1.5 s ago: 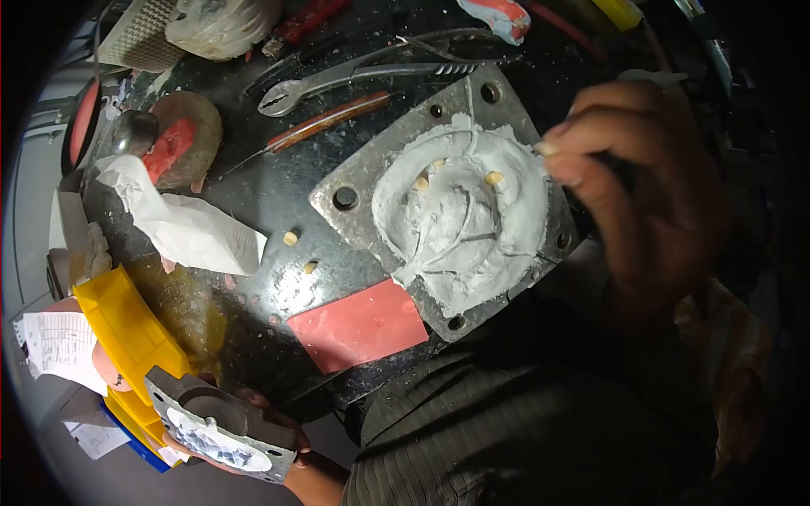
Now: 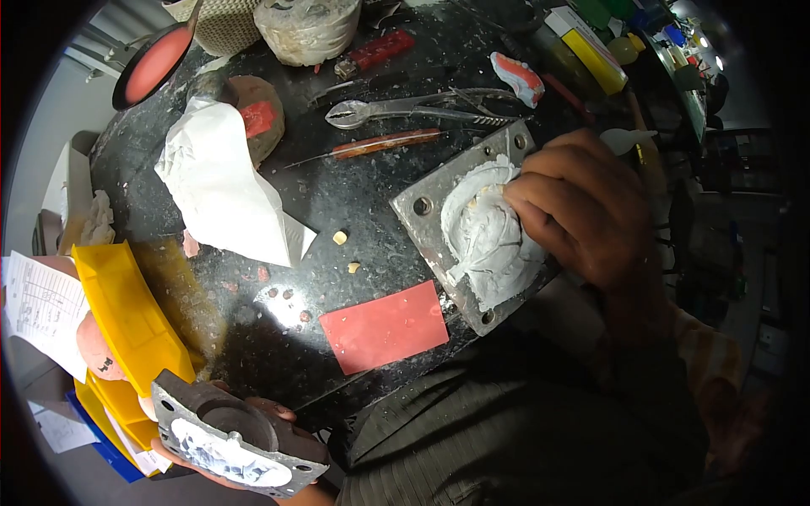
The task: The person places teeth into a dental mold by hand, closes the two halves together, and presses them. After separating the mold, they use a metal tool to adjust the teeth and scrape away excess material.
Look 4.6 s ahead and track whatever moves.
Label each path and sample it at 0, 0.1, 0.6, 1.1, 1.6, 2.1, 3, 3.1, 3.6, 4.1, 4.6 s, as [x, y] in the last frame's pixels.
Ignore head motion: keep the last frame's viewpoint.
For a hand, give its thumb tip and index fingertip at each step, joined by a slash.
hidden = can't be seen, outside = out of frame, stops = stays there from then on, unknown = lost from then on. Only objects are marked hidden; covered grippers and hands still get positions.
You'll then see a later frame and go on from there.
ivory denture molar: [339, 237] [339, 237] [339, 237] [339, 237] [339, 237] [339, 237] [339, 237] [339, 237] [339, 237] [417, 200] [550, 148]
left hand: [196, 447]/[156, 416] [197, 449]/[158, 415] [194, 452]/[151, 426] [195, 454]/[154, 413] [188, 457]/[157, 400] [179, 454]/[159, 396] [174, 455]/[159, 387] [173, 455]/[159, 386] unknown
right hand: [523, 202]/[523, 188] [522, 202]/[524, 188] [523, 207]/[523, 189] [523, 195]/[529, 183] [522, 188]/[529, 169] [523, 187]/[528, 177] [522, 184]/[518, 180] [520, 184]/[519, 178] [510, 195]/[518, 185] [352, 246]/[357, 244] [582, 169]/[601, 166]

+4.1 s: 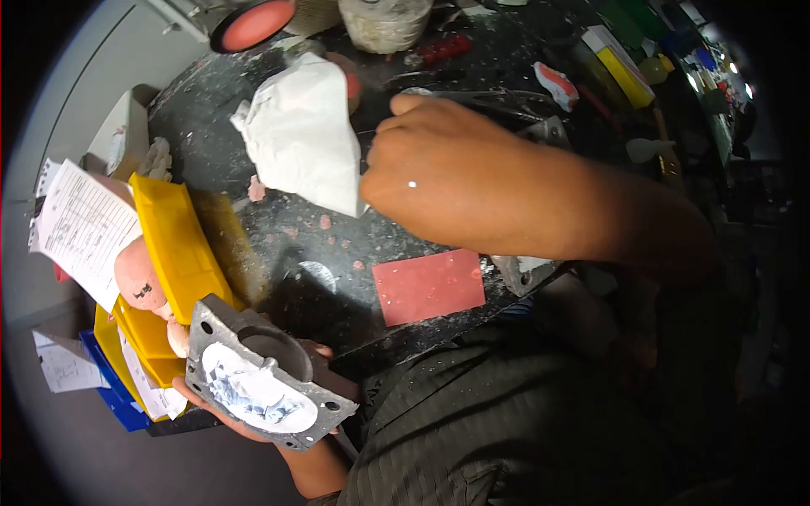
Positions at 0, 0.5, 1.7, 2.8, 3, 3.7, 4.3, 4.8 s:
metal flask half with blue dental cast: [266, 379] [252, 380] [282, 349] [261, 380] [265, 367] [277, 360] [285, 348] [281, 373]
metal flask half with white plaster mold: [529, 268] [529, 268] [529, 268] [529, 268] [529, 268] [529, 268] [529, 268] [541, 212]
ivory denture molar: [477, 166] [585, 130] hidden [572, 177] hidden hidden hidden hidden
small yellowish denture tooth: [410, 225] [410, 225] [410, 225] [410, 225] [410, 225] [410, 225] [472, 182] [523, 149]
left hand: [174, 385]/[205, 310] [178, 374]/[224, 315] [184, 397]/[198, 320] [183, 373]/[212, 319] [205, 358]/[199, 313] [284, 351]/[188, 325] [174, 354]/[223, 262] [180, 387]/[217, 299]
right hand: [414, 202]/[419, 200] [601, 145]/[612, 138] [578, 149]/[574, 139] [584, 174]/[580, 150] [579, 182]/[579, 164] [579, 175]/[589, 149] [435, 238]/[427, 224] [548, 150]/[545, 141]

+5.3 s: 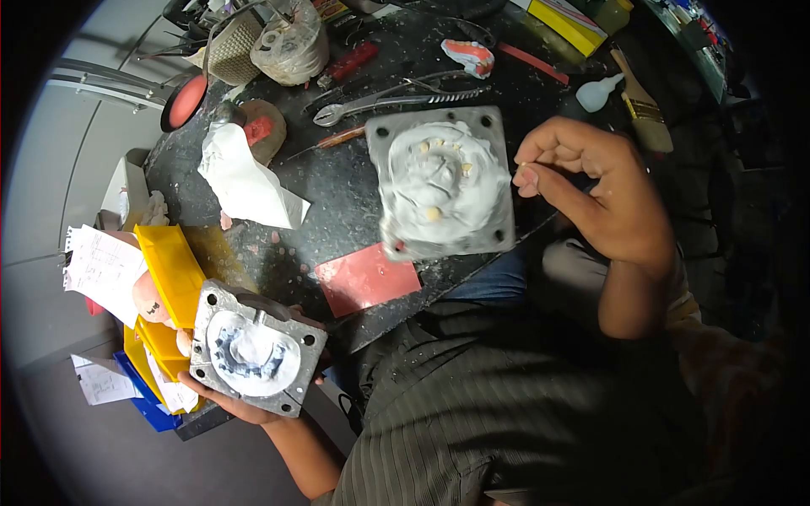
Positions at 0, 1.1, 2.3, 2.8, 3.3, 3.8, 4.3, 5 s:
metal flask half with blue dental cast: [256, 349] [257, 367] [257, 371] [260, 371] [258, 366] [261, 371] [259, 369] [249, 354]
metal flask half with white plaster mold: [439, 182] [433, 169] [435, 166] [430, 169] [428, 170] [428, 170] [438, 162] [453, 171]
ivory denture molar: [433, 214] [417, 200] hidden hidden hidden hidden hidden [479, 204]
small yellowish denture tooth: [521, 168] [484, 126] [412, 135] [428, 154] hidden hidden hidden hidden
left hand: [181, 381]/[203, 316] [202, 373]/[201, 327] [192, 387]/[191, 344] [214, 385]/[186, 360] [227, 383]/[183, 371] [210, 384]/[208, 328] [185, 377]/[208, 330] [184, 369]/[226, 304]
right hand: [530, 173]/[528, 172] [492, 119]/[480, 111] [429, 119]/[416, 109] [437, 140]/[431, 135] [448, 150]/[448, 145] [442, 145]/[440, 136] [509, 210]/[432, 98] [514, 242]/[510, 137]

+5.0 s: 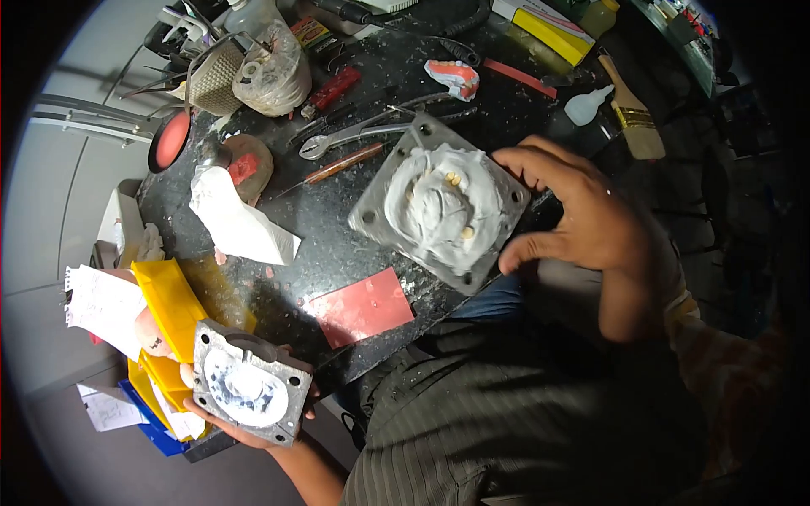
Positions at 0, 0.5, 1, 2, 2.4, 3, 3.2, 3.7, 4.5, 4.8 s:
metal flask half with white plaster mold: [439, 202] [434, 206] [436, 203] [438, 203] [439, 204] [415, 210] stops
ivory denture molar: [467, 233] [438, 235] [444, 233] [443, 233] [444, 238] [409, 245] [393, 245] stops
flat metal scalpel tool: hidden hidden hidden hidden hidden hidden [506, 201] [526, 151] [459, 281] [445, 303]
left hand: [189, 399]/[226, 335] [189, 409]/[220, 336] [190, 414]/[216, 338] [191, 421]/[207, 344] unknown
right hand: [503, 271]/[496, 163] [471, 272]/[485, 191] [476, 267]/[530, 241] [472, 256]/[507, 249] [494, 257]/[539, 250] [486, 199]/[492, 190] [517, 206]/[521, 190] [556, 198]/[563, 198] [442, 282]/[424, 244] [429, 286]/[412, 257]

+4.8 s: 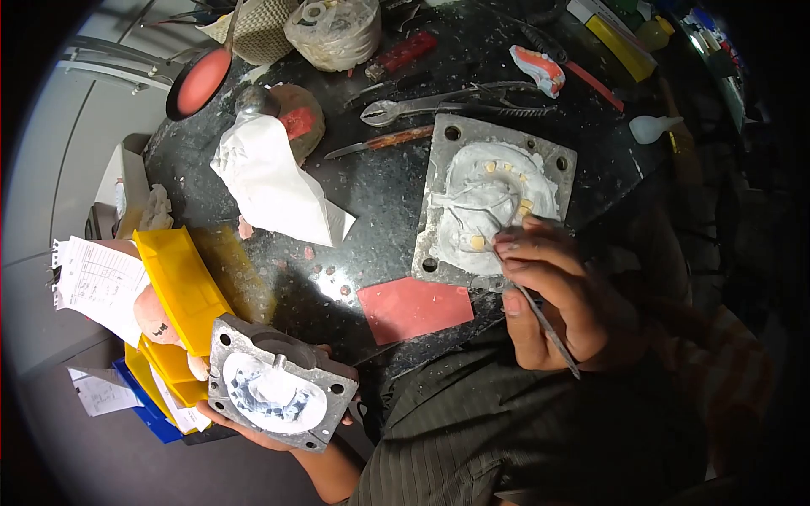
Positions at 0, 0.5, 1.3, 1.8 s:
flat metal scalpel tool: [538, 314] [556, 315] [596, 312] [603, 308]
right hand: [514, 292]/[514, 262] [526, 288]/[521, 277] [537, 291]/[535, 283] [544, 281]/[543, 279]

